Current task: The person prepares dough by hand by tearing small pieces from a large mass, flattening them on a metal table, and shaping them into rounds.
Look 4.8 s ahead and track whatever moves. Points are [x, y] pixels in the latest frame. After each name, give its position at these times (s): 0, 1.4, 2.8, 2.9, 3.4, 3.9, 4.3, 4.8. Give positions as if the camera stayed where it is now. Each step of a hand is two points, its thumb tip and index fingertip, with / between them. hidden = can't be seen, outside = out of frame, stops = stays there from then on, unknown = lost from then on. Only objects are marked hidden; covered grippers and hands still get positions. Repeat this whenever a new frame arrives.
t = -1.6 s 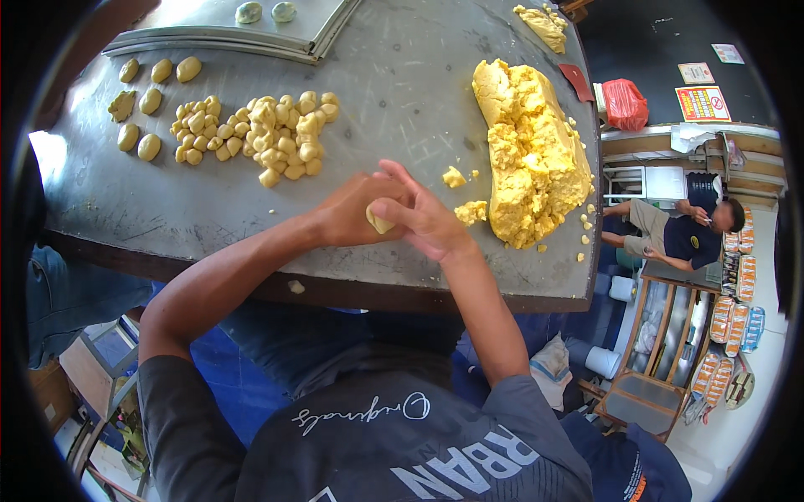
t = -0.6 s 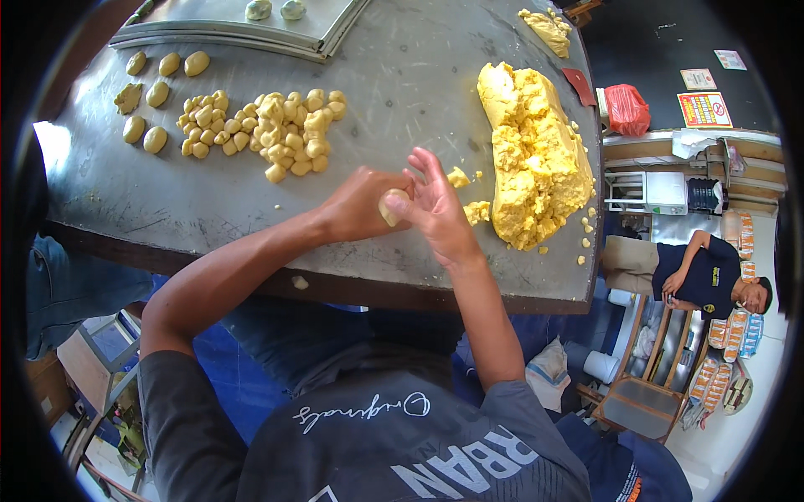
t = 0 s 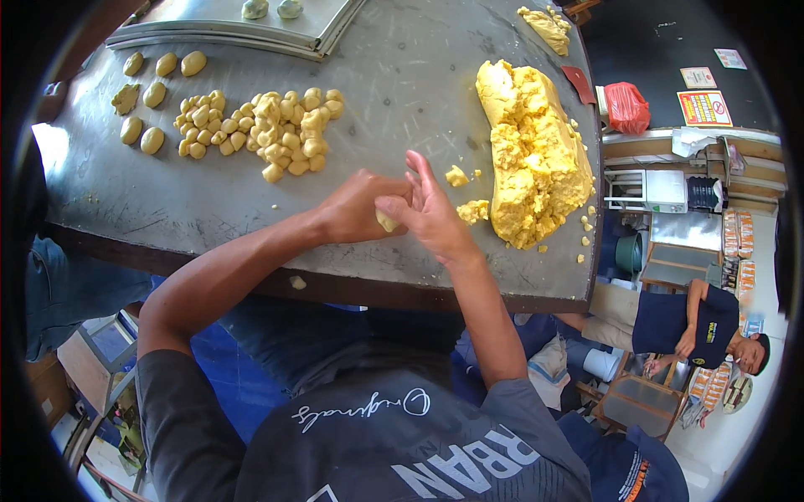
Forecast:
smooth round dough ball: [389, 216] [387, 187] [378, 200] [385, 205] stops
left hand: [404, 226]/[397, 209] [401, 200]/[390, 193] [384, 214]/[381, 180] [385, 225]/[393, 180] [423, 238]/[442, 183] [333, 122]/[333, 65] [314, 96]/[304, 44] [323, 101]/[317, 54]
right hand: [377, 202]/[405, 152] [364, 197]/[417, 143] [463, 214]/[492, 180] [457, 214]/[488, 178] [487, 205]/[512, 176] [381, 167]/[446, 120] [328, 164]/[370, 115] [364, 155]/[401, 106]

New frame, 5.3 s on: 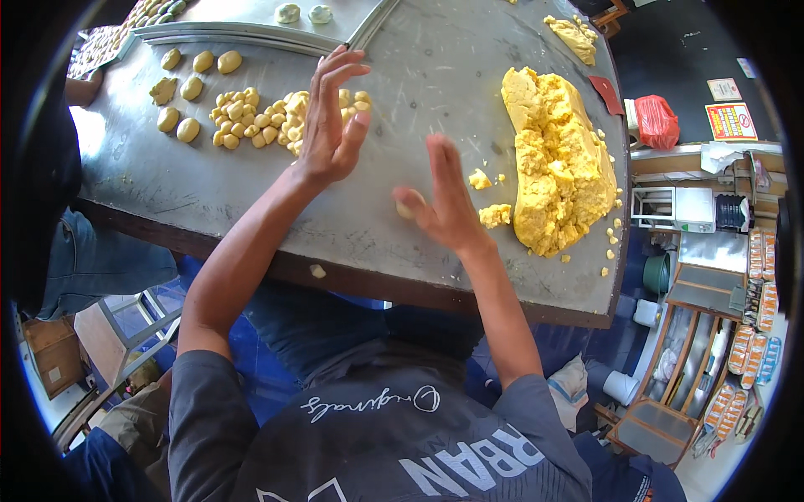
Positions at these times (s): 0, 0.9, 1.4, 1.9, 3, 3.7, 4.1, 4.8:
left hand: [367, 110]/[365, 69] [371, 115]/[370, 74] [373, 124]/[376, 84] [375, 126]/[381, 88] [383, 132]/[390, 96] [384, 129]/[391, 97] stops
right hand: [393, 195]/[426, 134] [391, 159]/[424, 116] [400, 223]/[400, 180] [406, 221]/[406, 179] [414, 225]/[405, 204] [416, 229]/[405, 209] [424, 228]/[403, 205] [416, 230]/[405, 205]

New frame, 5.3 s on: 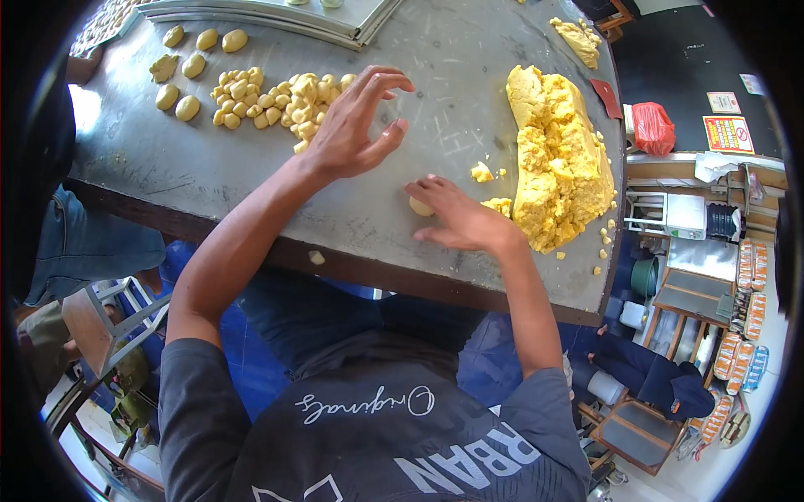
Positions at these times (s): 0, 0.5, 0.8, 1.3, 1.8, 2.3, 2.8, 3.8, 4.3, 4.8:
smooth round dough ball: [421, 203] [425, 202] [423, 200] [430, 188] [408, 163] [403, 165] [438, 160] [440, 166] [435, 178] [438, 168]
left hand: [398, 120]/[409, 84] [405, 125]/[411, 88] [405, 126]/[412, 89] [407, 113]/[410, 115] [389, 108]/[450, 148] [384, 107]/[449, 146] [436, 155]/[453, 166] [446, 175]/[454, 176] [441, 191]/[450, 185] [444, 180]/[456, 174]
right hand: [422, 227]/[408, 192] [430, 224]/[413, 188] [425, 218]/[413, 187] [427, 206]/[436, 163] [401, 186]/[441, 124] [372, 187]/[405, 128] [417, 178]/[432, 139] [416, 181]/[448, 137] [408, 196]/[433, 135] [418, 182]/[437, 134]

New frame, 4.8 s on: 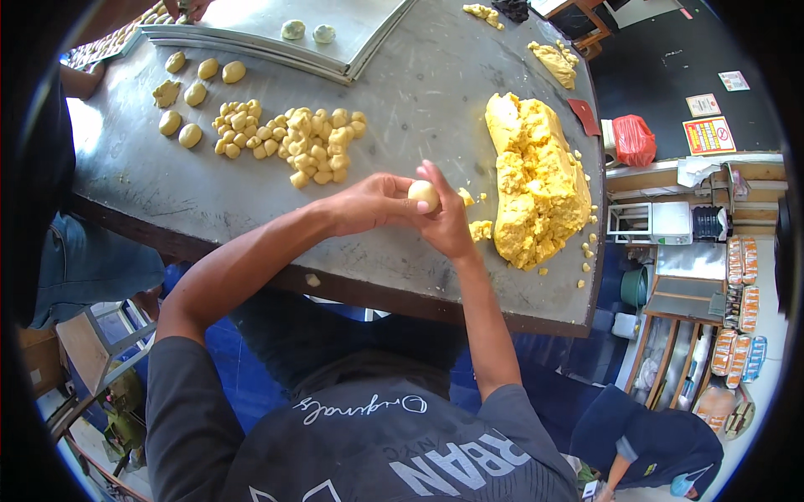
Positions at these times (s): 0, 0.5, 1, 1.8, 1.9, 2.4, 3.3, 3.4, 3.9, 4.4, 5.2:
left hand: [429, 207]/[441, 201] [425, 211]/[429, 214] [427, 197]/[431, 205] [426, 206]/[425, 204] [426, 203]/[425, 204] [427, 200]/[424, 200] [429, 205]/[431, 202] [427, 206]/[429, 204] [429, 208]/[429, 209] [424, 219]/[420, 218] [431, 213]/[429, 214]
right hand: [406, 209]/[422, 164] [403, 224]/[410, 175] [399, 216]/[409, 170] [398, 211]/[412, 169] [398, 211]/[412, 168] [401, 209]/[419, 168] [400, 205]/[429, 161] [396, 207]/[423, 163] [395, 211]/[405, 177] [397, 224]/[403, 185] [404, 215]/[408, 185]

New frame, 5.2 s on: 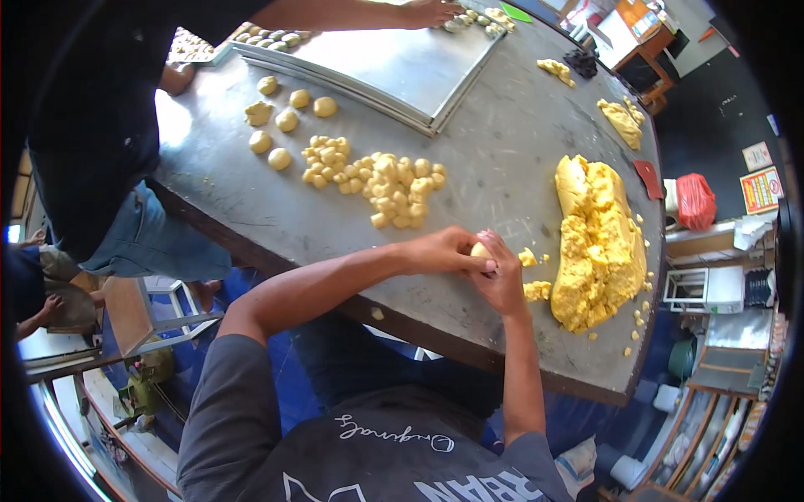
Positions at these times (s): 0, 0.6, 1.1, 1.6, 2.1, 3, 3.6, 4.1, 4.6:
smooth round dough ball: [481, 254] [371, 183] [229, 144] [239, 144] stops
small pale dough piece: hidden hidden hidden hidden hidden hidden hidden [391, 183] [456, 262]
left hand: [493, 267]/[492, 268] [364, 173]/[375, 176] [231, 132]/[229, 136] [235, 102]/[229, 96] [275, 110]/[276, 93] [398, 220]/[412, 201] [401, 208]/[397, 192] [390, 193]/[386, 183] [432, 260]/[459, 242]
right hand: [469, 266]/[476, 238] [474, 323]/[500, 295] [473, 322]/[493, 295] [474, 320]/[489, 295] [471, 320]/[479, 303] stops

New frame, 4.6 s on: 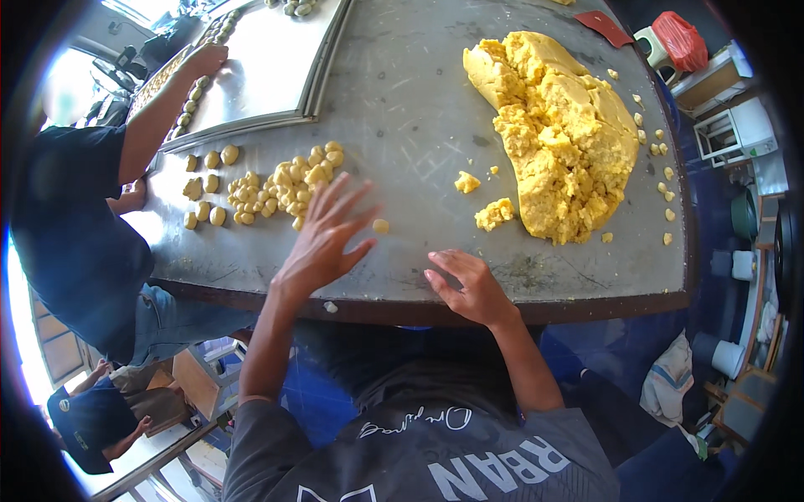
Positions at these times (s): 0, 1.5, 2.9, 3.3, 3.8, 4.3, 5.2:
small pale dough piece: [381, 226] [381, 226] hidden hidden hidden [379, 233] [414, 241]
left hand: [365, 233]/[379, 204] [288, 141]/[285, 133] [303, 142]/[299, 135] [302, 147]/[297, 144] [290, 141]/[288, 134] unknown
right hand: [431, 276]/[433, 258] [335, 187]/[343, 127] unknown

